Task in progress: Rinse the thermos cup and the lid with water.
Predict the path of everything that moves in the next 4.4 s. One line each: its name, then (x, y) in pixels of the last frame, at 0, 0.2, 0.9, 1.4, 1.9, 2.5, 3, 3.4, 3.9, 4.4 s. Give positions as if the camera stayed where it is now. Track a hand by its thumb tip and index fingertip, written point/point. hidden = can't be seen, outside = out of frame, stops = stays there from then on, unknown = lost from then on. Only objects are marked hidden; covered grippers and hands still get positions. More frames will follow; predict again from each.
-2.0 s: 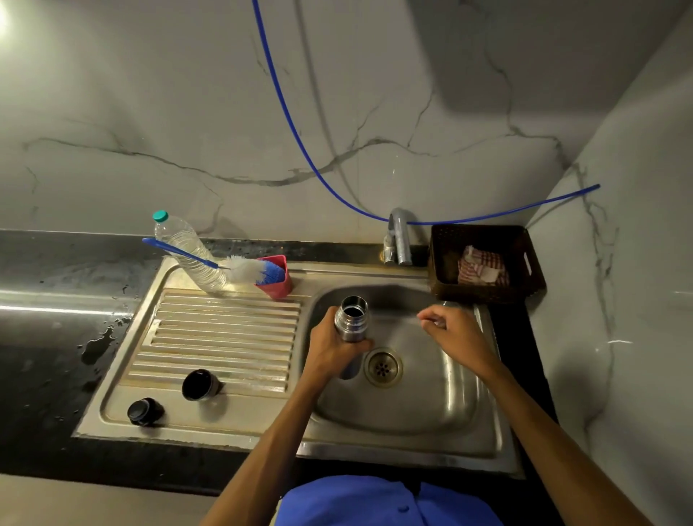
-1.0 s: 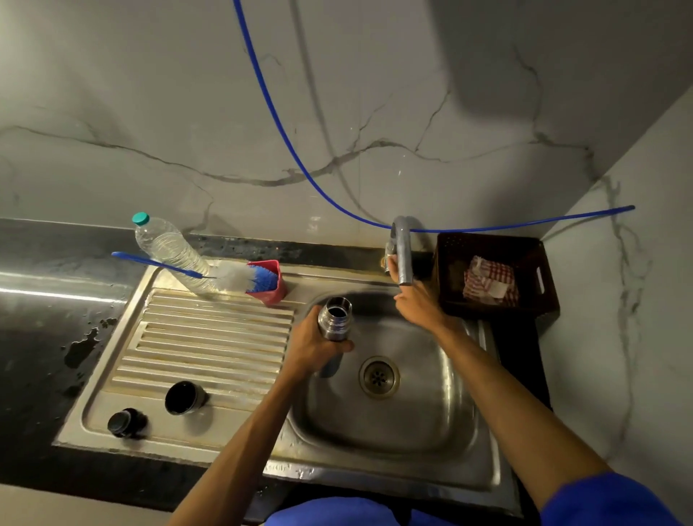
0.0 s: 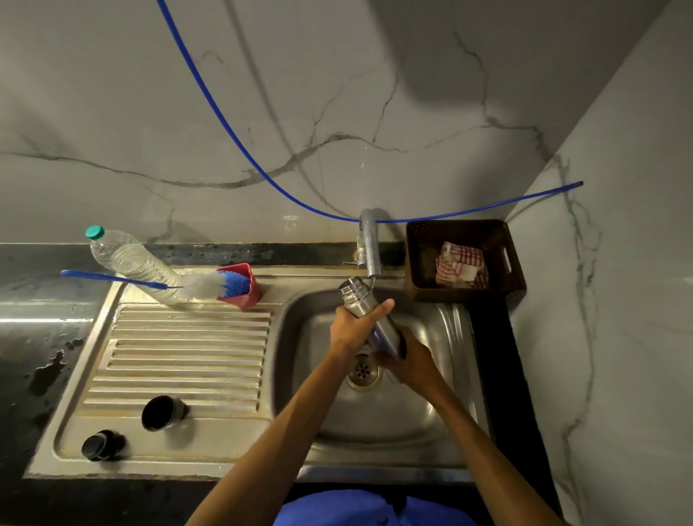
steel thermos flask: (374, 318) (376, 338) (370, 339) (378, 330) (360, 287) (317, 296) (376, 317) (369, 319) (439, 301) (449, 280)
left hand: (394, 307)/(366, 307) (387, 305)/(368, 312) (376, 308)/(362, 310) (378, 304)/(365, 297) (366, 286)/(350, 277) (329, 292)/(296, 286) (393, 314)/(369, 291) (311, 303)/(315, 293) (290, 319)/(301, 316) (315, 333)/(323, 330)
right hand: (371, 358)/(386, 328) (365, 364)/(383, 339) (357, 344)/(370, 337) (363, 332)/(381, 313) (369, 328)/(377, 285) (335, 319)/(332, 281) (366, 319)/(370, 309) (350, 331)/(365, 307) (421, 327)/(407, 304) (453, 302)/(423, 280)

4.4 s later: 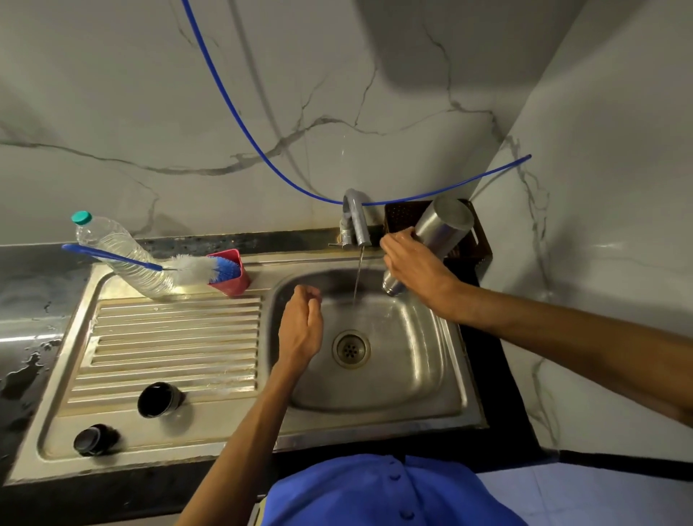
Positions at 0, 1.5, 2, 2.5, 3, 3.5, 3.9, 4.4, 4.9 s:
steel thermos flask: (429, 242) (372, 318) (361, 301) (348, 311) (353, 302) (358, 299) (355, 289) (353, 294) (352, 268)
left hand: (313, 299)/(318, 298) (336, 263)/(340, 231) (359, 266)/(349, 265) (374, 287)/(339, 270) (375, 284)/(348, 275) (372, 292)/(347, 272) (371, 270)/(341, 267) (371, 276)/(344, 278) (381, 253)/(352, 258)
right hand: (434, 261)/(407, 245) (352, 323)/(370, 301) (345, 310)/(360, 290) (341, 303)/(343, 295) (343, 313)/(349, 294) (346, 317)/(362, 289) (340, 311)/(351, 287) (344, 313)/(357, 288) (346, 291)/(366, 266)

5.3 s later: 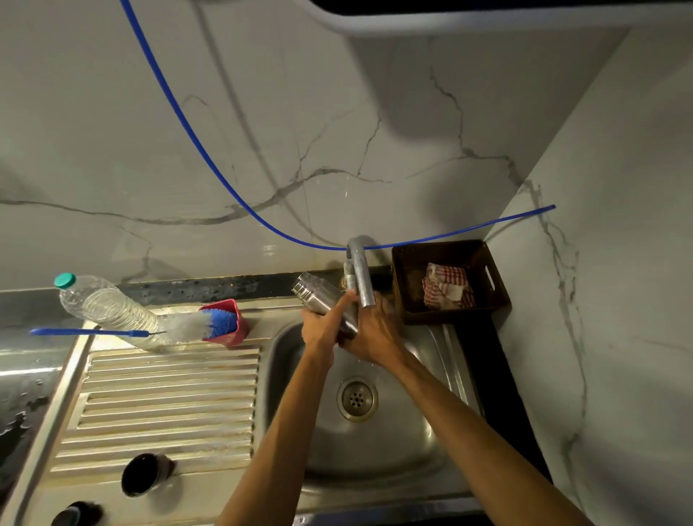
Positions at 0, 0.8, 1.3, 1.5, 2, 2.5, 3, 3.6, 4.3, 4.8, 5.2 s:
steel thermos flask: (327, 303) (313, 327) (398, 368) (397, 368) (363, 345) (363, 356) (369, 364) (462, 335) (452, 338) (403, 330) (383, 371)
left hand: (355, 296)/(327, 302) (326, 327)/(326, 333) (365, 317)/(369, 321) (374, 284)/(379, 288) (312, 325)/(323, 333) (314, 338)/(317, 336) (314, 328)/(325, 329) (295, 376)/(300, 383) (284, 402)/(291, 410) (233, 433)/(240, 436) (202, 448)/(209, 452)
right hand: (336, 339)/(356, 292) (329, 360)/(335, 314) (381, 388)/(397, 356) (375, 381)/(395, 357) (350, 366)/(360, 335) (343, 362)/(362, 337) (352, 370)/(369, 343) (446, 373)/(421, 339) (427, 368)/(411, 343) (416, 365)/(393, 349) (362, 417)/(359, 388)

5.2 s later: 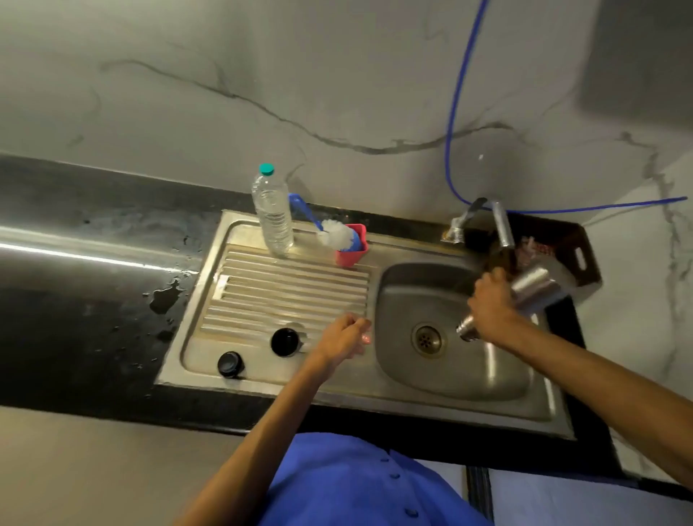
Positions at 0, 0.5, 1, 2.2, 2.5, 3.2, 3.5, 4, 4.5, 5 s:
steel thermos flask: (522, 297) (281, 281) (167, 344) (194, 343) stops
black thermos stopper: (231, 364) (231, 364) (230, 365) (450, 317) (471, 276) (474, 265) (466, 272) (470, 263) (479, 273) (509, 304)
left hand: (366, 324)/(369, 329) (294, 339)/(274, 297) (195, 360)/(165, 350) (384, 343)/(384, 339) (439, 320)/(440, 318) (443, 323)/(443, 324) (441, 324)/(440, 327) (442, 326)/(441, 329) (441, 326)/(441, 329) (409, 338)/(412, 340)
right hand: (496, 329)/(491, 309) (256, 298)/(273, 248) (232, 377)/(212, 349) (447, 318)/(450, 319) (478, 269)/(477, 271) (486, 256)/(471, 265) (466, 281)/(472, 259) (467, 271)/(475, 257) (473, 273)/(476, 271) (513, 318)/(505, 309)

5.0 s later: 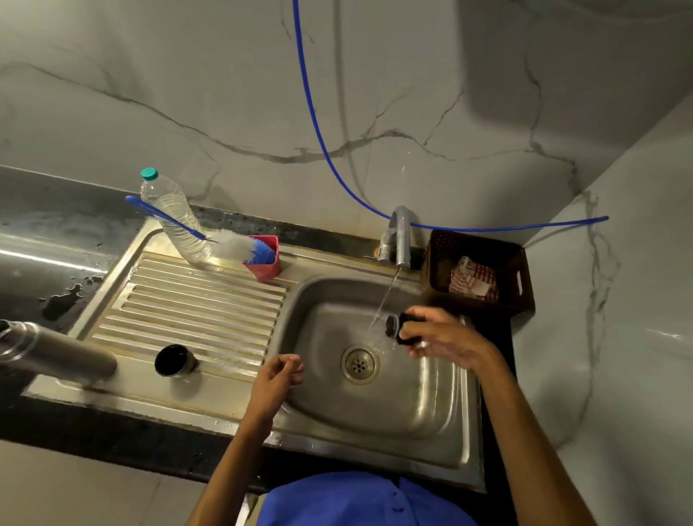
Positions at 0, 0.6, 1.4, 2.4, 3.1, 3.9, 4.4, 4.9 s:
black thermos stopper: (404, 329) (289, 381) (137, 375) (139, 368) stops
steel cup lid with black interior: (175, 361) (175, 361) (185, 346) (394, 310) (378, 282) (397, 289) (387, 299) (392, 366)
left hand: (295, 361)/(301, 363) (290, 385)/(288, 384) (146, 381)/(118, 359) (302, 390)/(297, 374) (311, 373)/(297, 354) (309, 376)/(295, 358) (302, 376)/(288, 358) (303, 381)/(292, 365)
right hand: (397, 344)/(397, 335) (274, 402)/(285, 382) (159, 369)/(173, 338) (377, 311)/(391, 302) (368, 297)/(383, 274) (378, 299)/(400, 282) (372, 314)/(389, 288) (385, 394)/(395, 358)

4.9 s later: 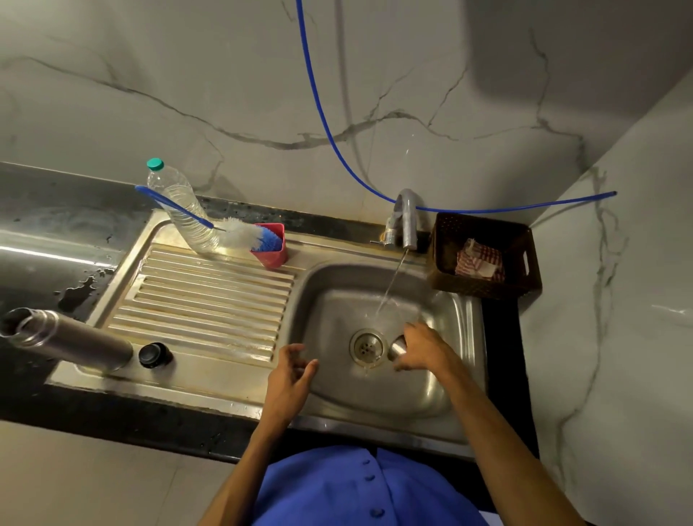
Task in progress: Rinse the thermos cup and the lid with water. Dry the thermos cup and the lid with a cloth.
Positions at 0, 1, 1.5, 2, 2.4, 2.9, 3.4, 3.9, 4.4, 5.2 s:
steel thermos flask: (68, 339) (68, 339) (68, 339) (33, 326) outside (5, 274) (28, 327) (54, 339) (62, 334) (63, 328)
steel cup lid with black interior: (401, 348) (242, 360) (178, 368) (185, 370) (188, 371) (188, 371) (188, 371) (188, 371) (188, 371) hidden
left hand: (314, 364)/(303, 349) (176, 399)/(173, 392) (63, 375)/(53, 368) (49, 341)/(47, 329) (5, 313)/(8, 267) (12, 286)/(41, 260) (71, 337)/(74, 305) (79, 356)/(99, 321) (99, 350)/(114, 319) (243, 333)/(237, 325)
right hand: (394, 374)/(403, 340) (228, 382)/(241, 347) (163, 382)/(171, 359) (156, 392)/(179, 346) (162, 380)/(200, 347) (202, 384)/(225, 368) (181, 380)/(203, 360) (185, 380)/(201, 366) (294, 368)/(303, 358) (365, 267)/(367, 240)

